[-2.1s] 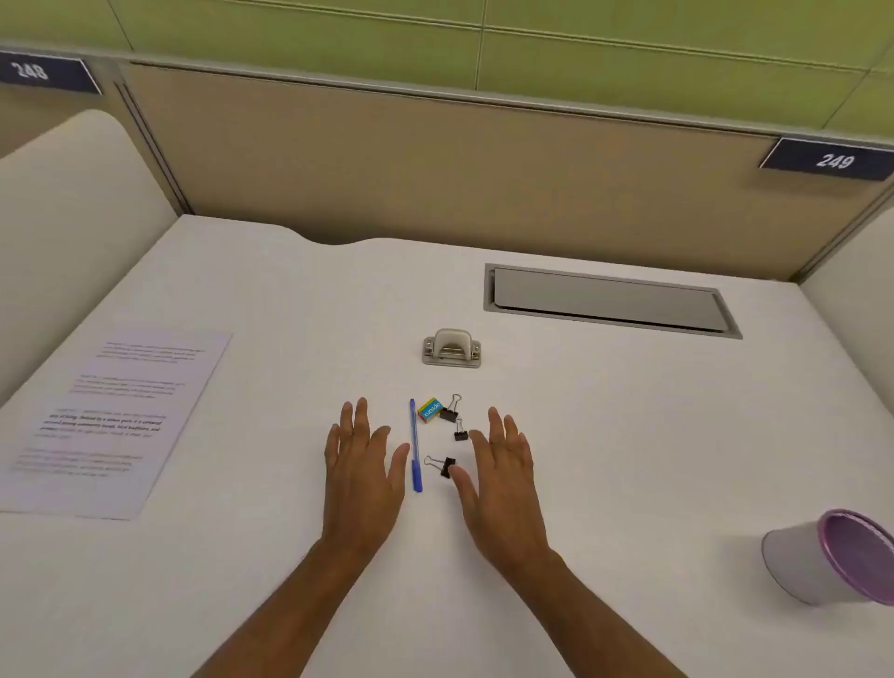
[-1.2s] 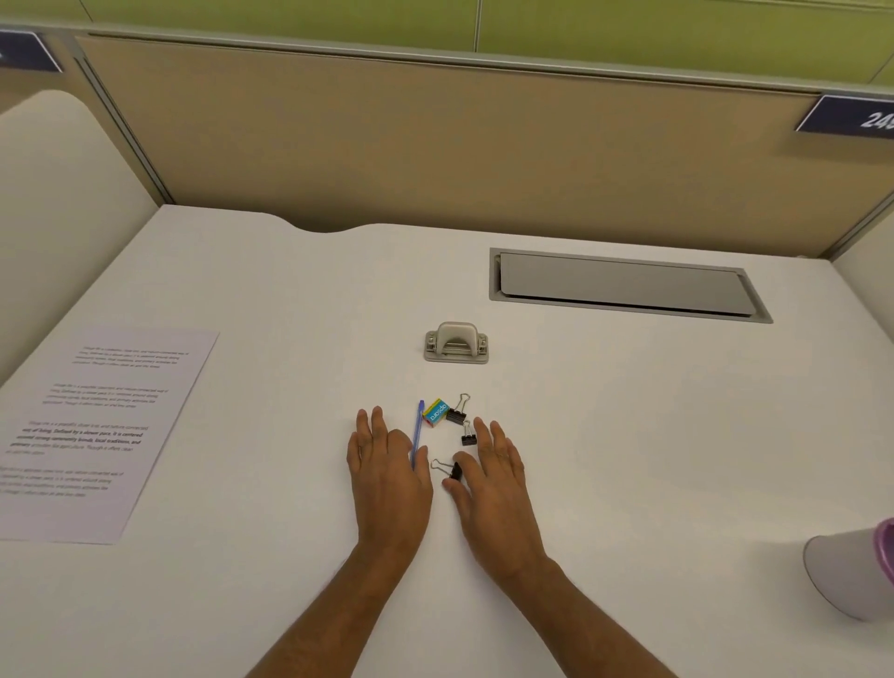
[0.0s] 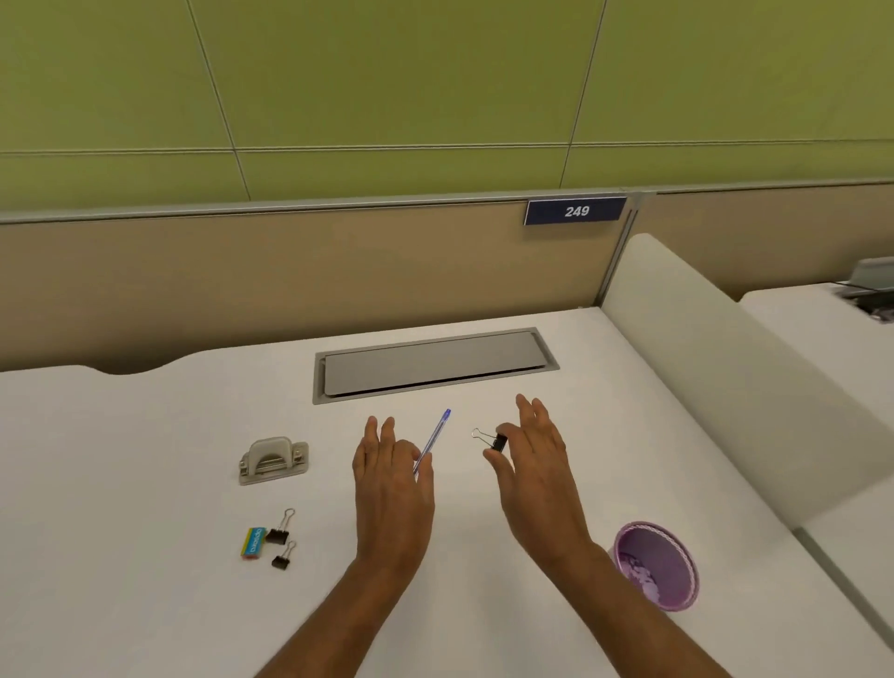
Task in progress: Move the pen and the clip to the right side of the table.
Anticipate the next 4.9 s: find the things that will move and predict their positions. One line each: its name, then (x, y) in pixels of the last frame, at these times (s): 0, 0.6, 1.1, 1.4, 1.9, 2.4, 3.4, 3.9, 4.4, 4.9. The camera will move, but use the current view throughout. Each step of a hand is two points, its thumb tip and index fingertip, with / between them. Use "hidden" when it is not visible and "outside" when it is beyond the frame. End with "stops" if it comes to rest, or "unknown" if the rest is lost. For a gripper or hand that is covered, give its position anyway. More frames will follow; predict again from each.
blue ballpoint pen: (427, 449) (532, 420) (558, 429) (564, 432) (572, 431) (569, 440) stops
black binder clip: (497, 442) (598, 411) (600, 427) stops
left hand: (428, 464)/(422, 465) (533, 425)/(530, 431) (560, 430)/(549, 433) (567, 431)/(555, 434) (578, 427)/(562, 428) (595, 403)/(554, 370) (223, 567)/(215, 538) (254, 542)/(254, 505) (260, 569)/(264, 532) (251, 545)/(265, 525)
right hand: (492, 453)/(497, 441) (592, 419)/(593, 411) (595, 429)/(596, 422) (589, 432)/(592, 428) (589, 431)/(598, 421) (595, 398)/(611, 374) (291, 559)/(286, 531) (259, 555)/(264, 514) (262, 602)/(260, 571) (267, 545)/(255, 529)

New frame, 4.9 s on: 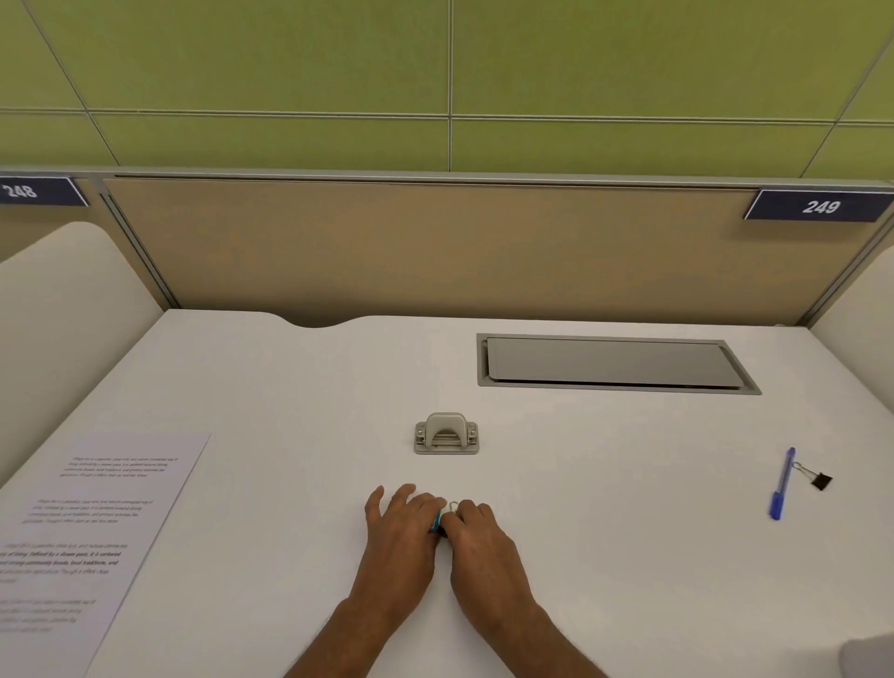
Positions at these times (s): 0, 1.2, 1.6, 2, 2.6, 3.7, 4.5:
black binder clip: (450, 513) (490, 498) (669, 461) (865, 484) (834, 507) hidden (835, 512)
multicolored eraser: (437, 520) (462, 496) (578, 459) (710, 469) (800, 492) hidden (807, 499)
left hand: (436, 518)/(447, 500) (463, 526)/(466, 488) (581, 485)/(591, 451) (729, 497)/(730, 460) (835, 506)/(818, 460) (729, 474)/(711, 434) (429, 514)/(415, 480)
right hand: (456, 523)/(439, 502) (498, 542)/(484, 513) (684, 495)/(672, 471) (892, 514)/(877, 491) (857, 519)/(838, 508) (849, 446)/(850, 425) (466, 550)/(478, 534)

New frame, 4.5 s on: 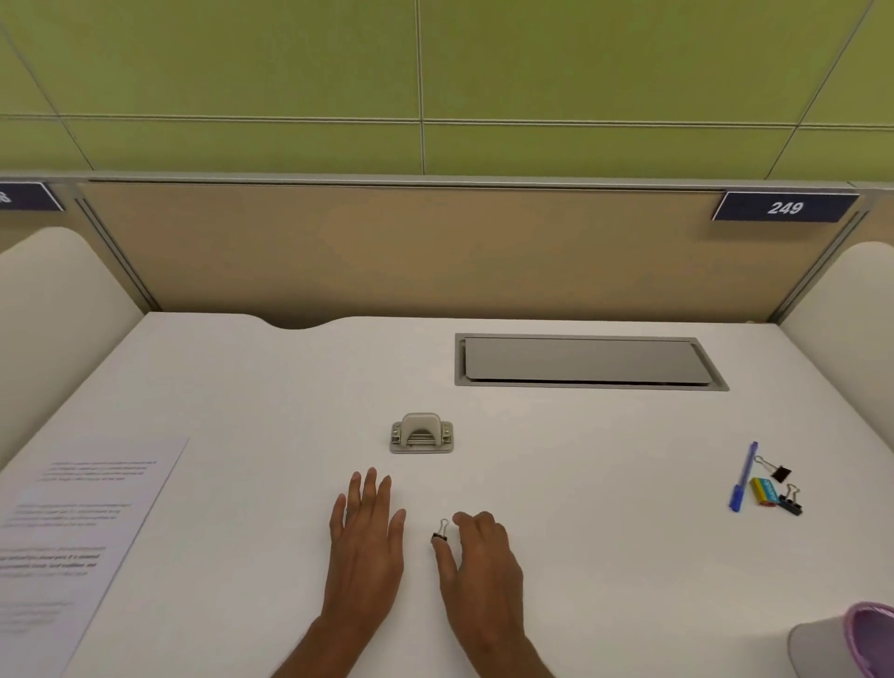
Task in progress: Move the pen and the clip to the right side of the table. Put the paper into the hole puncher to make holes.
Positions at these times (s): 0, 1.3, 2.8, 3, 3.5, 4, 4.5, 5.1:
small black binder clip: (440, 535) (550, 498) (820, 505) (826, 505) (822, 505) stops
left hand: (398, 512)/(388, 480) (491, 488)/(474, 453) (706, 474)/(680, 440) (703, 474)/(679, 440) (707, 460)/(683, 419) (510, 463)/(486, 417) (202, 542)/(183, 485) (36, 584)/(8, 553)
right hand: (436, 546)/(448, 530) (543, 505)/(544, 491) (817, 504)/(820, 497) (824, 503)/(828, 494) (882, 459)/(886, 444) (660, 473)/(669, 446) (356, 553)/(381, 504) (181, 545)/(209, 499)

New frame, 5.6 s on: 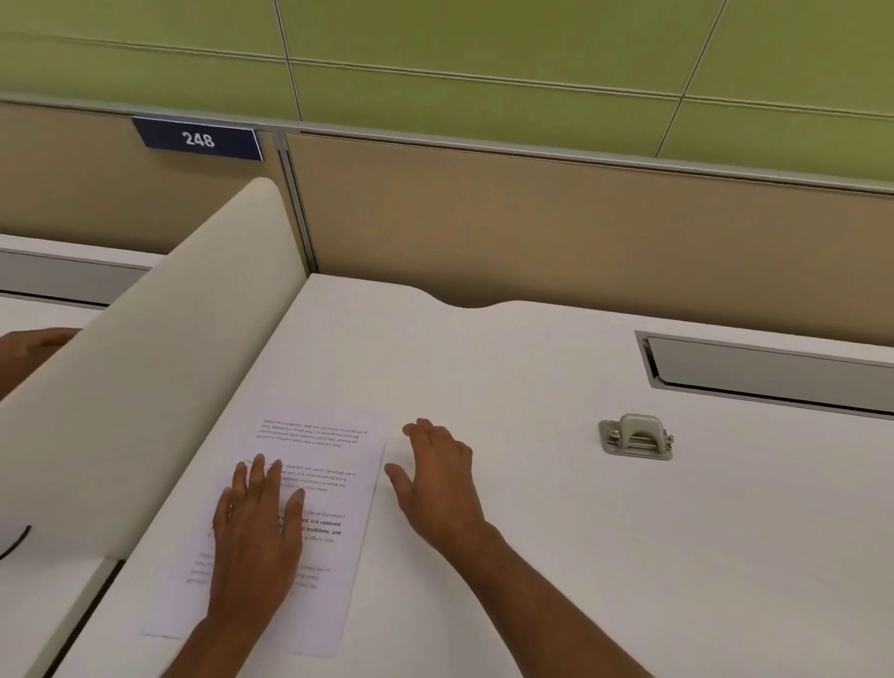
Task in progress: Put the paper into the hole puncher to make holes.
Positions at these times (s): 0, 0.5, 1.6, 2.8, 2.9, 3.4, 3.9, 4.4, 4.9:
printed white paper: (277, 520) (274, 520) (274, 521) (526, 518) (553, 520) (671, 566) (713, 560) (682, 555) (669, 559)
left hand: (295, 497)/(275, 469) (293, 502)/(274, 469) (295, 503)/(275, 470) (469, 472)/(480, 463) (496, 473)/(511, 465) (628, 502)/(632, 500) (659, 542)/(644, 521) (616, 530)/(608, 509) (607, 530)/(602, 516)
right hand: (392, 464)/(406, 428) (357, 441)/(379, 403) (362, 453)/(361, 456) (607, 518)/(600, 504) (639, 523)/(632, 508) (776, 578)/(767, 553) (799, 601)/(807, 587) (856, 578)/(836, 567) (788, 531)/(781, 517)

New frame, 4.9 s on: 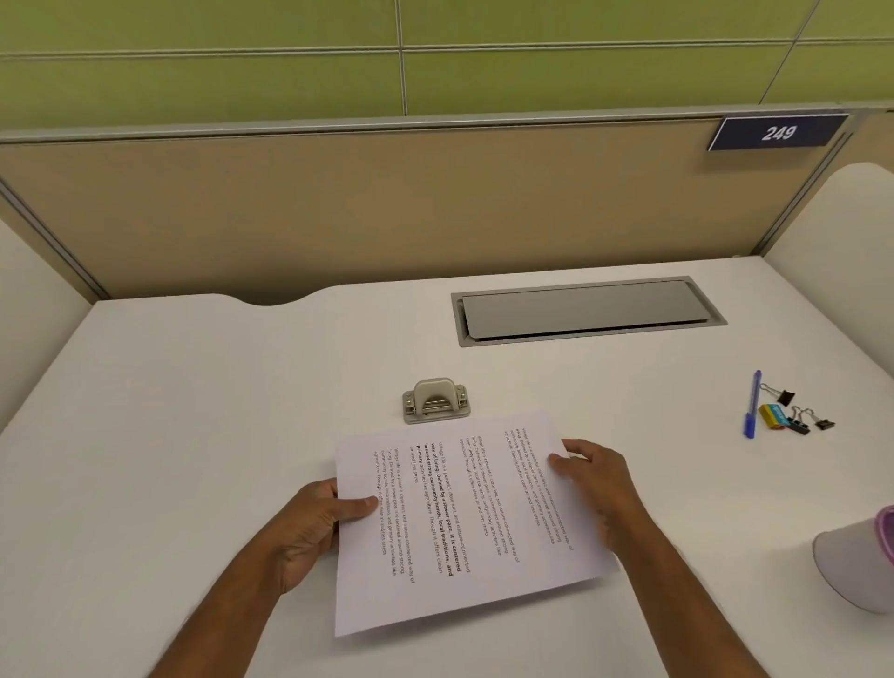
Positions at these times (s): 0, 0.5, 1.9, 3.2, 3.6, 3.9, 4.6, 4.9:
printed white paper: (464, 513) (461, 507) (448, 499) (444, 487) (444, 482) (445, 478) stops
left hand: (378, 505)/(385, 491) (371, 487)/(377, 481) (358, 471)/(368, 474) (356, 460)/(366, 462) (353, 425)/(344, 419) (360, 412)/(353, 403) (356, 414)/(341, 401) (373, 420)/(368, 394)
right hand: (553, 460)/(549, 447) (550, 458)/(547, 442) (507, 411)/(513, 398) (503, 400)/(504, 394) (504, 399)/(505, 393) (505, 393)/(507, 389) (504, 388)/(508, 380) (482, 365)/(488, 350)

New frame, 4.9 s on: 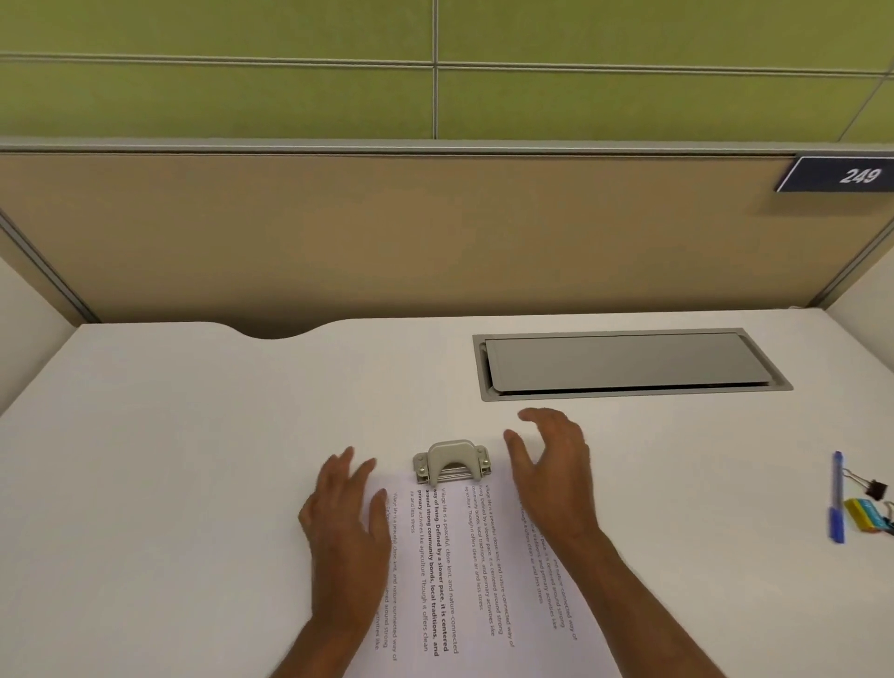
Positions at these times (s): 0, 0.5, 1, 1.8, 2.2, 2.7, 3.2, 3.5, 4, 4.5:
printed white paper: (465, 576) (460, 566) (454, 563) (456, 558) (457, 558) (452, 557) (467, 572) (466, 572) (467, 572) (471, 582)
left hand: (378, 496)/(373, 463) (404, 496)/(407, 468) (407, 489)/(399, 481) (411, 490)/(405, 480) (409, 492)/(401, 476) (411, 493)/(407, 480) (400, 513)/(407, 470) (398, 517)/(405, 474) (398, 512)/(403, 471) (396, 510)/(403, 471)
right hand: (512, 434)/(520, 415) (415, 427)/(416, 418) (420, 433)/(424, 407) (406, 416)/(426, 381) (406, 416)/(424, 381) (405, 418)/(421, 381) (557, 457)/(581, 449) (545, 494)/(585, 479) (545, 493)/(576, 499) (577, 593)/(592, 611)

